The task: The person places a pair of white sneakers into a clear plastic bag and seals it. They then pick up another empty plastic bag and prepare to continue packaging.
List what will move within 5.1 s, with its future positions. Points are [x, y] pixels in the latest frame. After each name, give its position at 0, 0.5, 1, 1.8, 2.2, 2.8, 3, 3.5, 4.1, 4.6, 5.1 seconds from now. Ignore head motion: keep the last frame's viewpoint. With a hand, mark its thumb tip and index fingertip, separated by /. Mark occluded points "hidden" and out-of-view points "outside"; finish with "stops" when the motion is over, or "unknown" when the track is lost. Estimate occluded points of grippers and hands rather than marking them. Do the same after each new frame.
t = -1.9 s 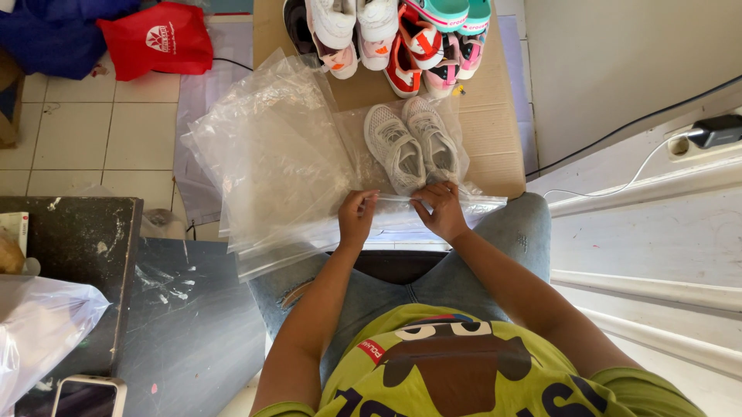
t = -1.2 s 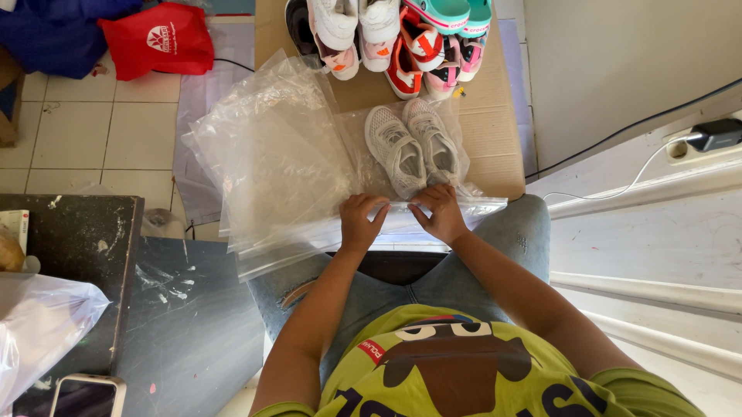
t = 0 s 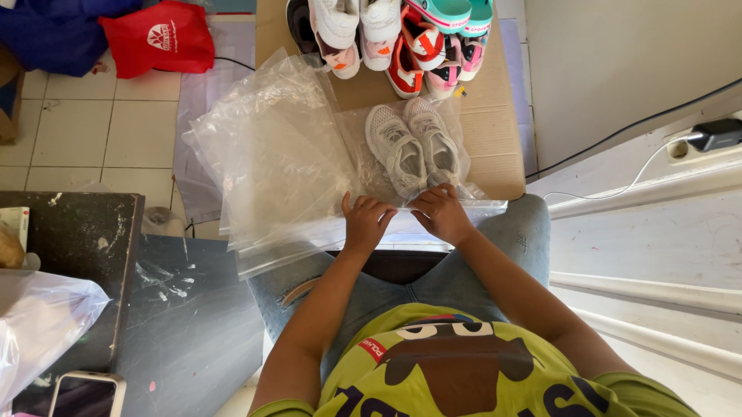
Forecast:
right hand: [411, 210]/[411, 206] [415, 206]/[416, 205] [415, 204]/[417, 202] [410, 210]/[410, 209] [406, 215]/[406, 209] [407, 216]/[406, 213] [406, 218]/[404, 213] [407, 217]/[405, 214] [409, 211]/[409, 209] [426, 212]/[428, 209] [421, 208]/[423, 206]

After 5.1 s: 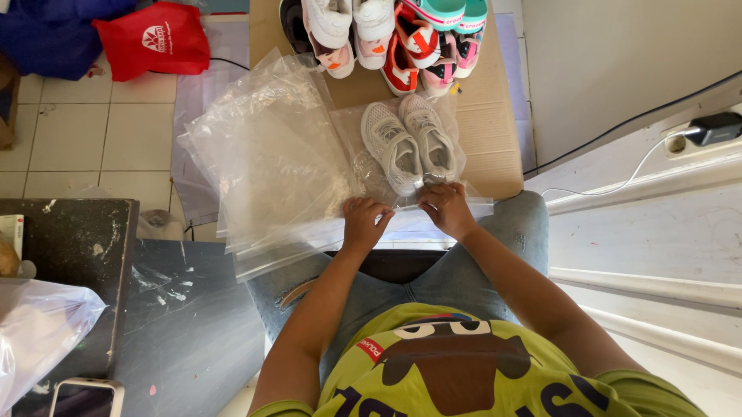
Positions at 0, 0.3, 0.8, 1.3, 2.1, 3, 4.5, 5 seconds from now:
right hand: [417, 206]/[419, 203] [417, 205]/[419, 203] [414, 205]/[416, 204] [411, 210]/[411, 206] [413, 207]/[412, 204] [421, 208]/[421, 204] [433, 211]/[433, 208] [430, 207]/[431, 205]

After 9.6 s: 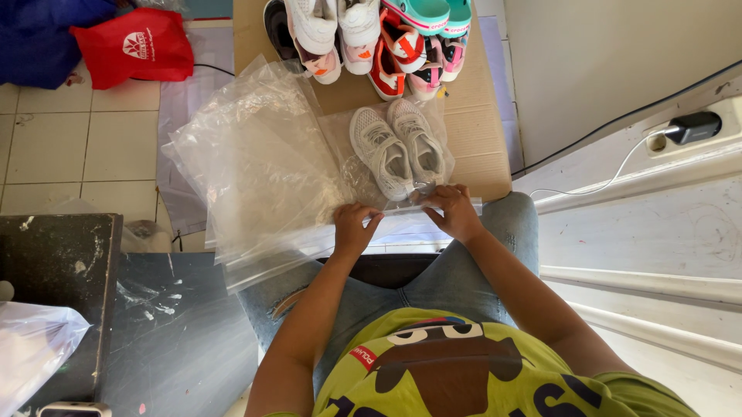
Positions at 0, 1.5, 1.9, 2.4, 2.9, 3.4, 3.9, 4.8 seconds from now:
right hand: [423, 209]/[421, 204] [436, 206]/[436, 204] [436, 206]/[434, 202] [433, 209]/[433, 207] [448, 215]/[447, 209] [444, 205]/[445, 205] [451, 203]/[448, 197] [450, 204]/[449, 199]

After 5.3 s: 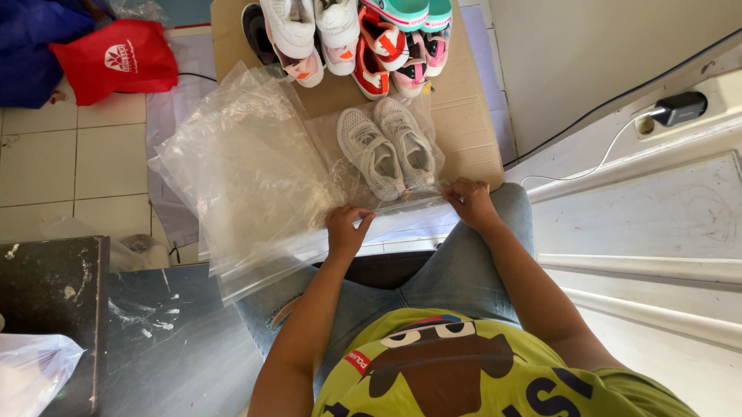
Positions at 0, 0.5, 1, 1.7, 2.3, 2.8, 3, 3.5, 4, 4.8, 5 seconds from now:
left hand: [375, 215]/[371, 214] [372, 214]/[368, 212] [369, 211]/[366, 211] [451, 192]/[450, 179] [439, 192]/[438, 189] [432, 200]/[429, 199] [424, 205]/[422, 207] [409, 203]/[406, 202] [397, 214]/[395, 213] [395, 223]/[393, 220] [390, 222]/[392, 217]
right hand: [444, 196]/[445, 197] [445, 192]/[455, 187] [454, 183]/[458, 180] [447, 183]/[460, 193] [453, 179]/[451, 188] [447, 189]/[448, 186] [443, 190]/[445, 187] [452, 184]/[453, 179] [414, 214]/[412, 199] [412, 223]/[414, 221] [413, 221]/[413, 219]

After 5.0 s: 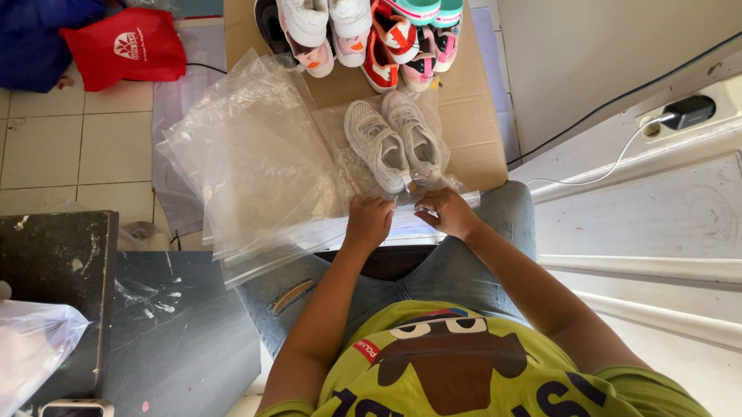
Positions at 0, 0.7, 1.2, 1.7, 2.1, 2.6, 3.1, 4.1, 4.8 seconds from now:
left hand: [392, 213]/[394, 209] [392, 213]/[391, 210] [405, 213]/[398, 212] [405, 218]/[402, 218] [404, 212]/[400, 213] [399, 212]/[389, 211] [404, 209]/[378, 217] [350, 181]/[350, 196] [338, 178]/[345, 196]
right hand: [415, 212]/[414, 210] [416, 211]/[413, 210] [416, 210]/[419, 211] [413, 216]/[414, 215] [414, 213]/[413, 211] [416, 209]/[431, 211] [415, 216]/[439, 211] [433, 184]/[452, 193] [443, 175]/[460, 197]

